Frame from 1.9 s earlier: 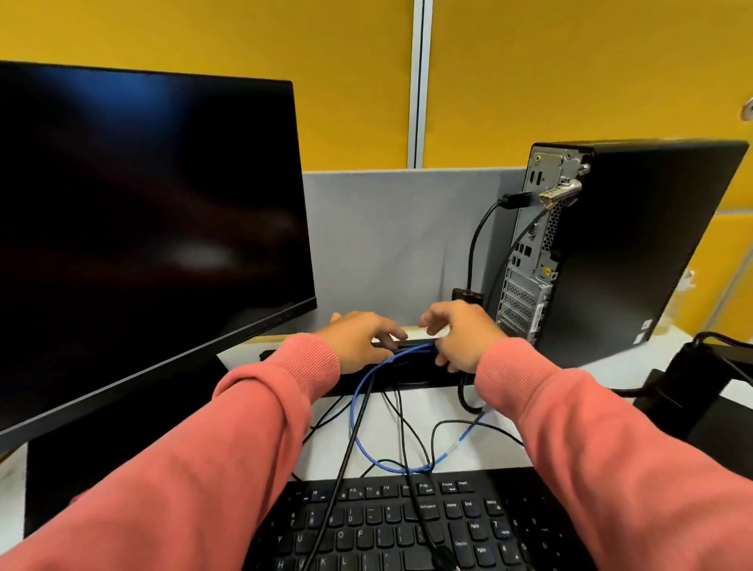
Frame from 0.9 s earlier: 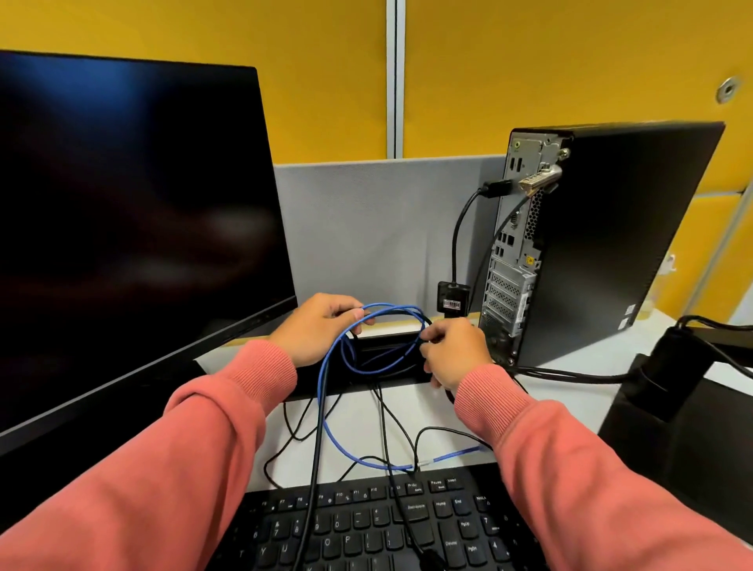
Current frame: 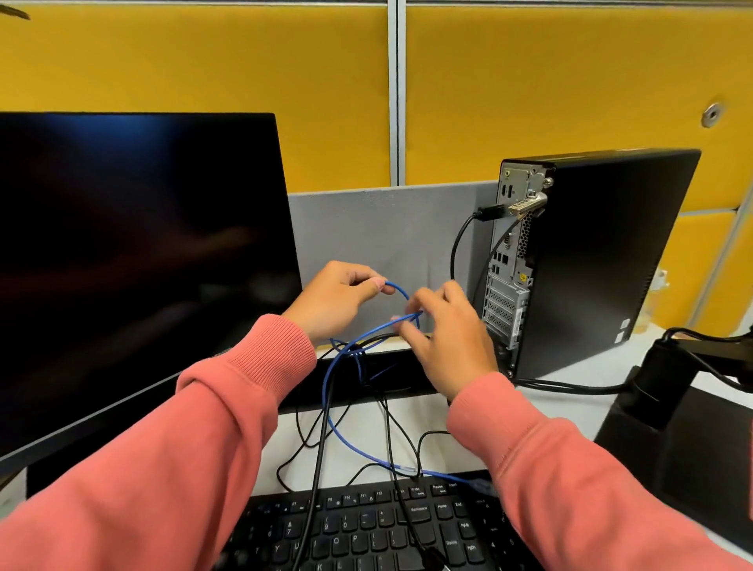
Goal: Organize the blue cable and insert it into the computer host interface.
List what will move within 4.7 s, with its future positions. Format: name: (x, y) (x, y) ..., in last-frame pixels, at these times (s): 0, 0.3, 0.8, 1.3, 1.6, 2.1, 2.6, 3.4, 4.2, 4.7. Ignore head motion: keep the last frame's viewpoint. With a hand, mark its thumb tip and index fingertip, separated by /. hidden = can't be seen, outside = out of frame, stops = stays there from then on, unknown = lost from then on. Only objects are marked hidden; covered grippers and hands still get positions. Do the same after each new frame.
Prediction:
blue ethernet cable: (379, 328) (380, 284) (384, 277) (377, 273) (373, 288) (371, 298) (332, 284) (349, 222) (380, 241) (330, 189)
left hand: (379, 276)/(391, 290) (361, 288)/(382, 288) (364, 259)/(361, 290) (363, 234)/(376, 263) (357, 248)/(373, 261) (325, 245)/(350, 234) (355, 181)/(365, 139) (343, 257)/(346, 309) (396, 107)/(444, 142) (327, 358)/(340, 348)
right hand: (393, 318)/(406, 310) (433, 243)/(425, 266) (396, 309)/(443, 261) (339, 336)/(348, 341) (354, 314)/(350, 346) (406, 232)/(410, 259) (366, 358)/(324, 331) (435, 204)/(395, 227) (350, 281)/(354, 325) (505, 147)/(467, 163)

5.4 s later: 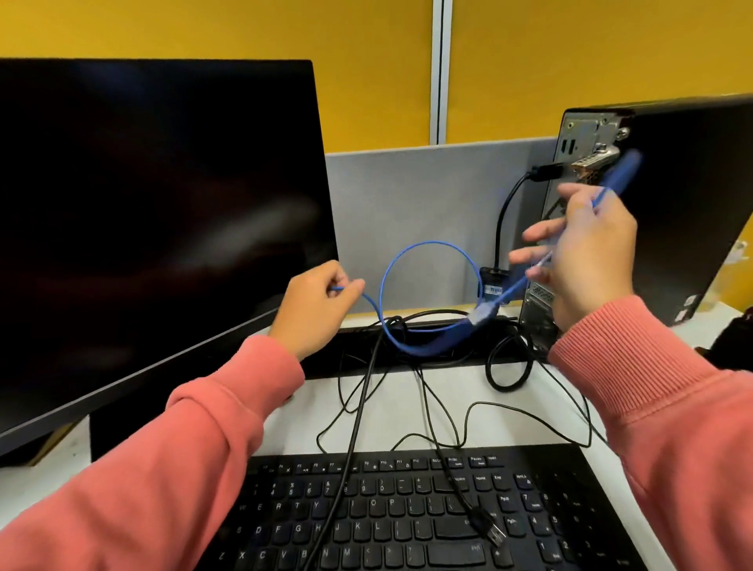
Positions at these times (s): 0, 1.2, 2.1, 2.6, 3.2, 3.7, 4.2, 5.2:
blue ethernet cable: (406, 345) (381, 306) (343, 363) (413, 268) (423, 280) (424, 312) (349, 275) (349, 292)
left hand: (360, 283)/(338, 297) (330, 277)/(353, 293) (357, 258)/(382, 296) (355, 151)/(367, 195) (365, 241)/(379, 306) (435, 200)/(431, 184) (310, 25)/(357, 4) (368, 232)/(352, 166)
right hand: (588, 199)/(557, 188) (411, 285)/(410, 304) (336, 335)/(341, 319) (435, 274)/(452, 238) (441, 184)/(428, 185) (397, 270)/(391, 246) (453, 305)/(455, 321) (541, 161)/(533, 202)

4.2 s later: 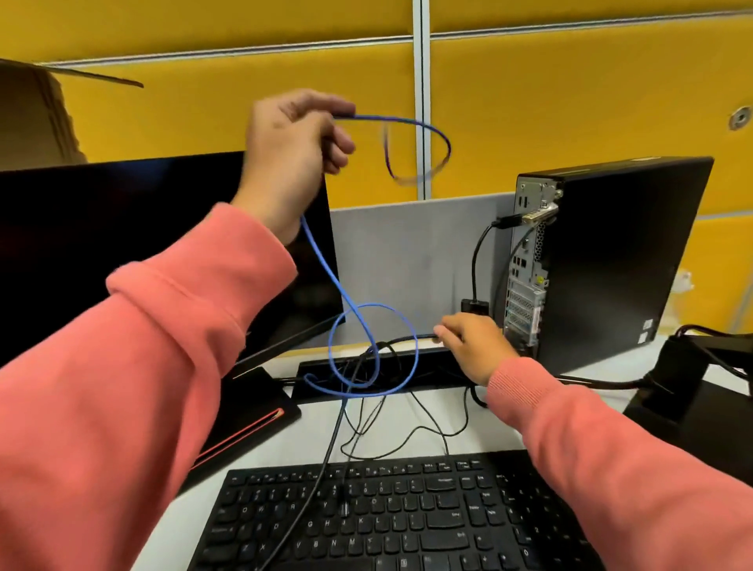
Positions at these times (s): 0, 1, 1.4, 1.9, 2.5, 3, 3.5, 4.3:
blue ethernet cable: (351, 306) (351, 319) (389, 282) (385, 233) (399, 248) (393, 258) (419, 243) (412, 258)
left hand: (322, 135)/(354, 121) (364, 273)/(352, 224) (370, 414)/(383, 400) (371, 286)/(356, 300) (375, 322)/(397, 267) (450, 332)/(438, 330) (403, 255)/(431, 273) (470, 295)/(478, 276)
right hand: (438, 330)/(441, 344) (491, 218)/(485, 248) (571, 183)/(544, 205) (588, 215)/(571, 228) (551, 240)/(537, 248) (504, 254)/(493, 252) (419, 309)/(414, 299) (484, 279)/(483, 276)

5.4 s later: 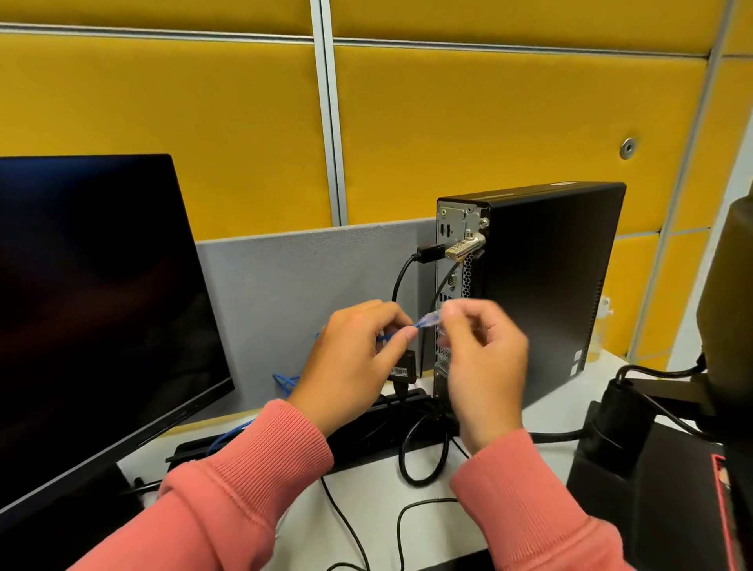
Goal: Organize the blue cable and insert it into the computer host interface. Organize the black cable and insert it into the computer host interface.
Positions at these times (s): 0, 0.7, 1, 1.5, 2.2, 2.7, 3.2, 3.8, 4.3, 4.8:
blue ethernet cable: (386, 337) (315, 333) (327, 331) (340, 329) (337, 323) (340, 320) (343, 322) (340, 327) (351, 340) (351, 340)
left hand: (411, 328)/(411, 337) (401, 313)/(395, 324) (414, 310)/(409, 321) (424, 306)/(428, 311) (420, 313)/(420, 317) (422, 307)/(425, 315) (426, 298)/(430, 304) (388, 341)/(424, 306) (336, 461)/(356, 421) outside
right hand: (449, 306)/(444, 306) (499, 207)/(482, 203) (496, 208)/(485, 202) (494, 210)/(484, 202) (494, 210)/(484, 203) (495, 208)/(485, 201) (493, 210)/(483, 203) (492, 209)/(483, 205) (446, 323)/(463, 276) (458, 566)/(430, 508)

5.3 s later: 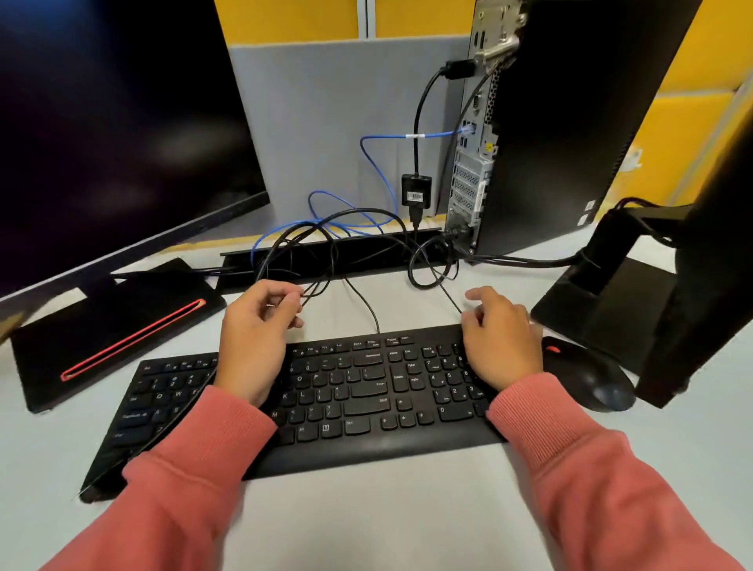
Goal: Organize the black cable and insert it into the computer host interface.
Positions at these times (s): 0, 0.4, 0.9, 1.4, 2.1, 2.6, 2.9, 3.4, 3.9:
thin black mouse cable: (453, 303) (449, 285) (432, 306) (446, 276) (421, 283) (357, 281) (374, 274) (377, 289) (407, 264)
left hand: (294, 296)/(303, 292) (322, 307)/(336, 282) (431, 330)/(445, 296) (369, 281)/(364, 289) (366, 295)/(366, 308) (348, 281)/(356, 281) (347, 281)/(347, 295) (364, 289)/(368, 295) (357, 295)/(365, 282)
right hand: (470, 309)/(467, 295) (467, 302)/(463, 311) (441, 309)/(433, 308) (521, 280)/(511, 286) (503, 240)/(482, 264) (373, 302)/(354, 279) (401, 277)/(392, 291) (390, 307)/(371, 271) (465, 252)/(456, 265)

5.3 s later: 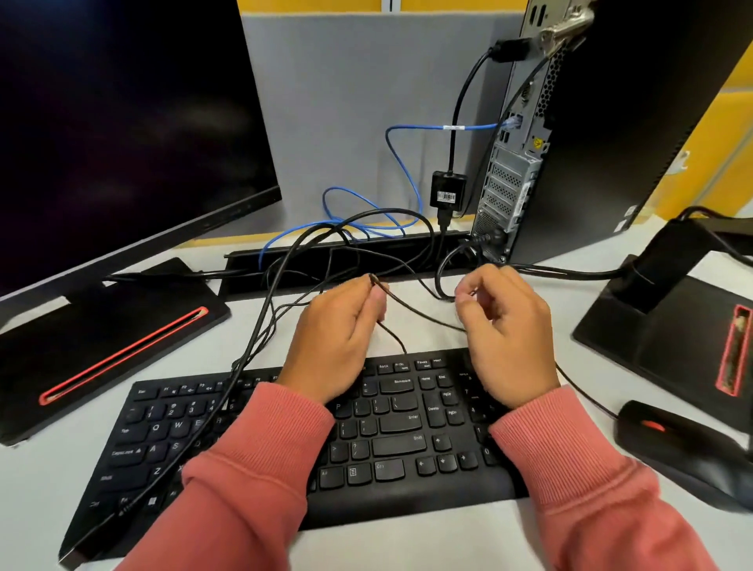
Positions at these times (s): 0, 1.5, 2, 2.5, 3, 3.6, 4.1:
thin black mouse cable: (418, 311) (499, 174) (358, 312) (493, 170) (393, 294) (498, 150) outside
left hand: (379, 286)/(375, 317) (379, 334)/(373, 346) (357, 270)/(332, 305) (299, 262)/(308, 278) (313, 229)/(319, 263) (373, 244)/(366, 275) outside/(468, 26)
right hand: (464, 295)/(460, 302) (581, 30)/(570, 72) (345, 340)/(369, 345) (659, 108)/(626, 131) (451, 269)/(450, 182) (615, 81)/(562, 109) (690, 10)/outside

